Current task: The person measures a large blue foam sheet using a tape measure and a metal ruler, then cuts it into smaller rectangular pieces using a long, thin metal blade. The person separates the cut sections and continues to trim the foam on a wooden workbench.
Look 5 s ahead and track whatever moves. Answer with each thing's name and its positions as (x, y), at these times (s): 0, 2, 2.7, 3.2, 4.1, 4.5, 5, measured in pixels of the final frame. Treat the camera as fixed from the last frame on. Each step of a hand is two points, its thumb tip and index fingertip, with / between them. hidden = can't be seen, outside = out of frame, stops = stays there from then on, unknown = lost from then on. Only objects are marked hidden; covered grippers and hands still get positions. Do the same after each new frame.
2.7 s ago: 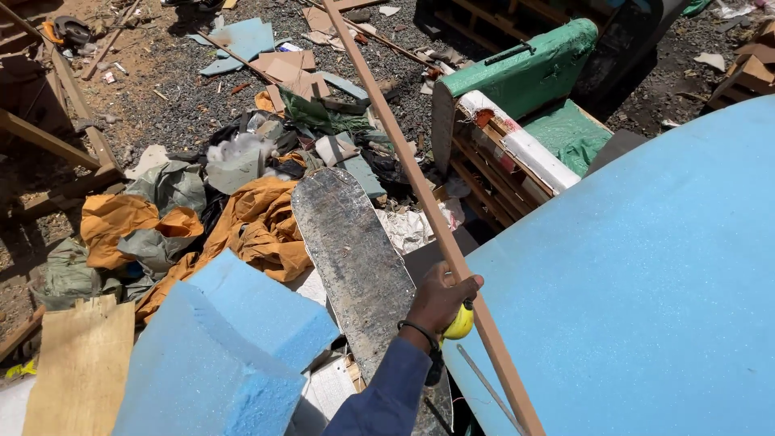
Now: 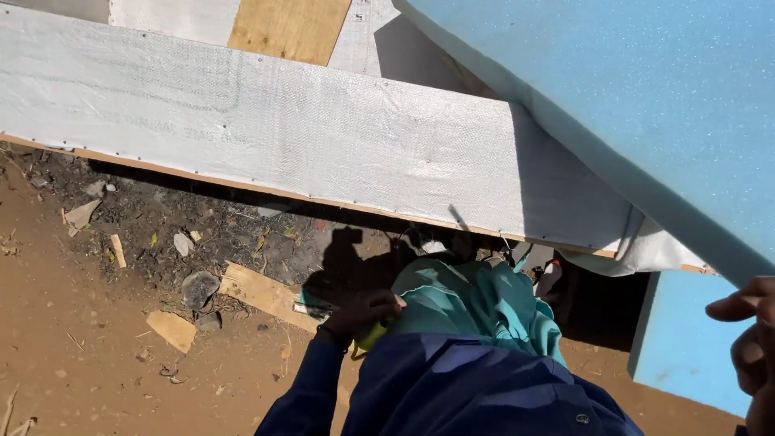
long rectangular blue foam slab: (642, 97) (496, 47) (340, 117) (253, 90) (170, 99) (204, 114) (216, 118)
thin metal hacksaw blade: hidden hidden (582, 128) (577, 142) (522, 139) (558, 163) (548, 217)
yellow tape measure: (369, 337) (394, 281) (394, 281) (394, 281) (394, 281) hidden hidden
left hand: (400, 306)/(406, 307) (393, 51)/(397, 49) (321, 175)/(294, 197) (302, 171)/(283, 196) (98, 156)/(98, 185) (232, 134)/(149, 84) (428, 131)/(387, 67)
right hand: (754, 301)/(729, 283) (652, 262)/(722, 245) (519, 220)/(546, 199) (512, 214)/(541, 203) (480, 203)/(505, 194) (505, 227)/(504, 228) (522, 289)/(512, 285)

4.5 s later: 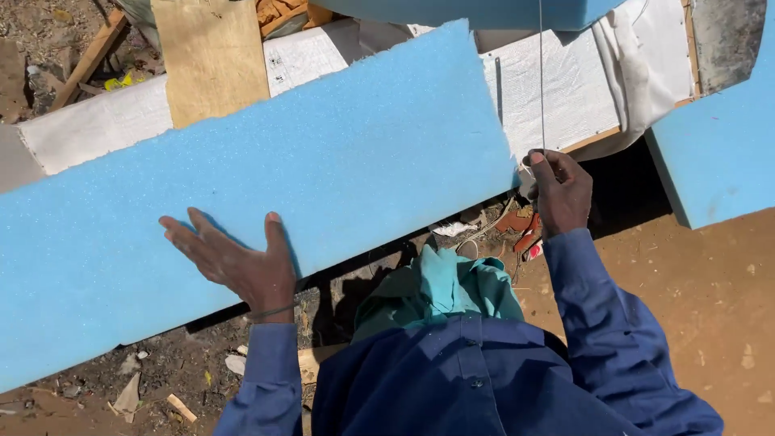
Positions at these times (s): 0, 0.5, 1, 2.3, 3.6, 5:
long rectangular blue foam slab: (230, 218) (277, 203) (337, 175) (391, 129) (396, 139) (378, 197)
thin metal hacksaw blade: (541, 79) (556, 128) (554, 112) (473, 36) (484, 107) (471, 211)
left hand: (270, 216)/(187, 213) (426, 118)/(370, 85) (429, 113)/(374, 86) (489, 108)/(434, 63) (484, 103)/(424, 62) (441, 188)/(443, 111)
right hand: (532, 154)/(529, 156) (574, 196)/(562, 198) (583, 176)/(564, 187) (517, 90)/(488, 76) (511, 141)/(490, 115) (447, 250)/(459, 226)

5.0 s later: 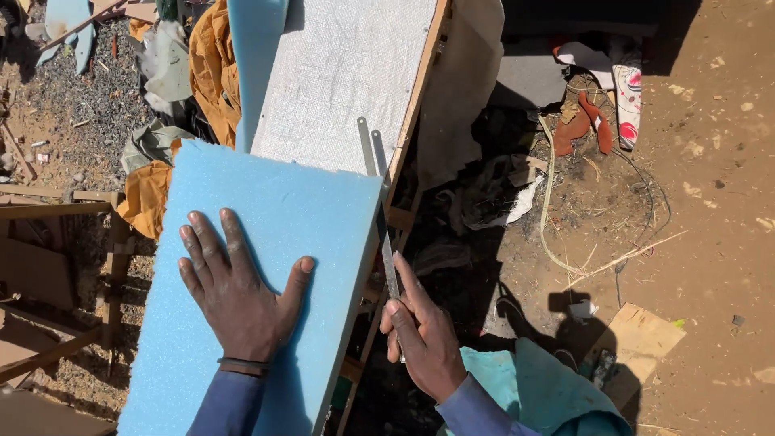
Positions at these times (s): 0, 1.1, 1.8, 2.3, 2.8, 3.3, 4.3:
long rectangular blue foam slab: (236, 351) (242, 373) (235, 359) outside outside outside outside
thin metal hacksaw blade: (386, 236) (357, 306) (329, 420) (326, 423) outside outside outside
left hand: (313, 262)/(224, 211) (298, 252)/(215, 211) (296, 245)/(211, 208) outside outside outside outside
right hand: (394, 305)/(401, 256) (358, 339)/(362, 291) outside/(338, 414) outside/(338, 406) outside outside outside

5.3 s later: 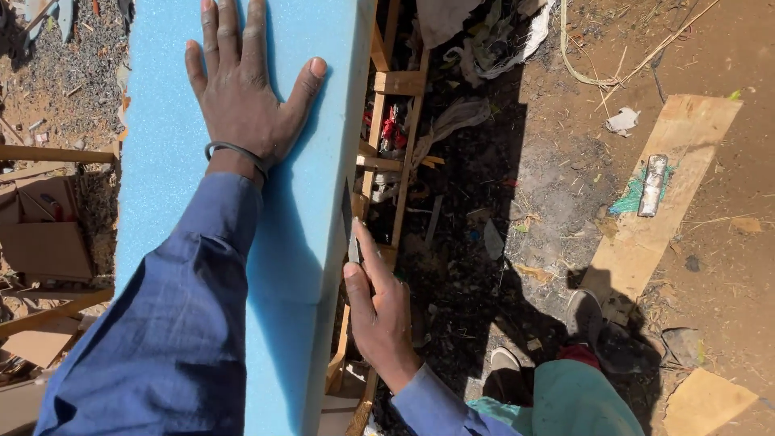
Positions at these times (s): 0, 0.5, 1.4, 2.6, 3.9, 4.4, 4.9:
long rectangular blue foam slab: (242, 133) (233, 188) (214, 299) (217, 110) hidden (231, 140) (209, 61)
thin metal hacksaw blade: (351, 230) (346, 333) (329, 330) (333, 225) (314, 428) (493, 320) (652, 225)
right hand: (351, 268)/(358, 222) (352, 395)/(359, 341) (329, 361)/(341, 307) (332, 241)/(341, 192) outside/(319, 394) unknown

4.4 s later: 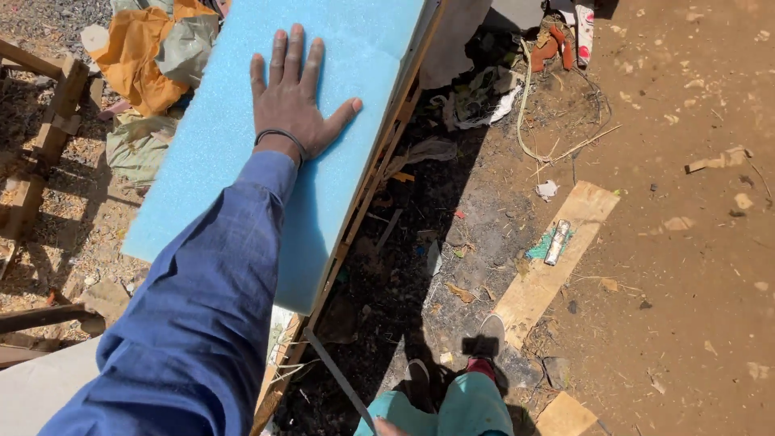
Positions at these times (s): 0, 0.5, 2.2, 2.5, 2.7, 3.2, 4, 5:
long rectangular blue foam slab: (309, 85) (320, 21) hidden (347, 1) (317, 76) outside outside outside
thin metal hacksaw blade: (462, 286) (570, 249) outside outside outside outside hidden outside

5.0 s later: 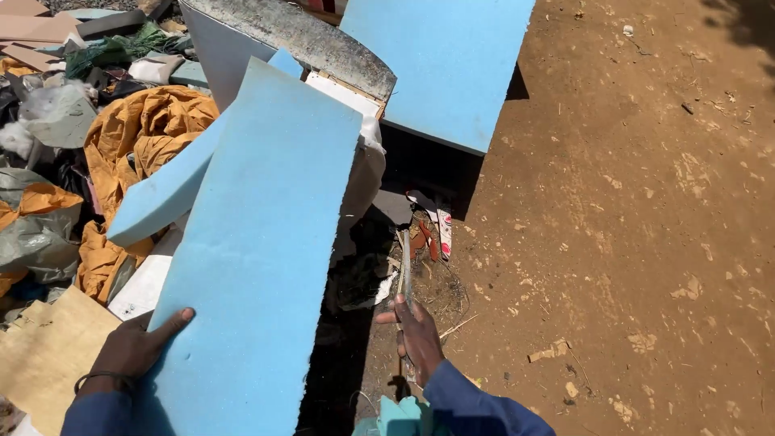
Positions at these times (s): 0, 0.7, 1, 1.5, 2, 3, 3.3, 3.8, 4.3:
long rectangular blue foam slab: (248, 285) (244, 262) (256, 244) (293, 220) (290, 189) (286, 199) (282, 200) (264, 212) (280, 213)
thin metal hacksaw blade: (406, 272) (417, 259) (418, 208) (410, 159) (373, 148) (366, 139) (350, 194) (346, 205) (344, 215)
left hand: (188, 307)/(170, 331) (209, 231)/(170, 210) (343, 149)/(313, 113) (349, 133)/(325, 96) (342, 130)/(321, 96) (342, 128)/(324, 95) (342, 128)/(325, 96) (341, 128)/(323, 94) (310, 249)/(288, 195)
right hand: (402, 294)/(389, 304) (417, 272)/(403, 269) (423, 230)/(423, 226) (415, 177)/(404, 176) (374, 169)/(374, 161) (363, 168)/(365, 151) (351, 215)/(350, 201) (346, 221)/(344, 208) (344, 231)/(346, 213)

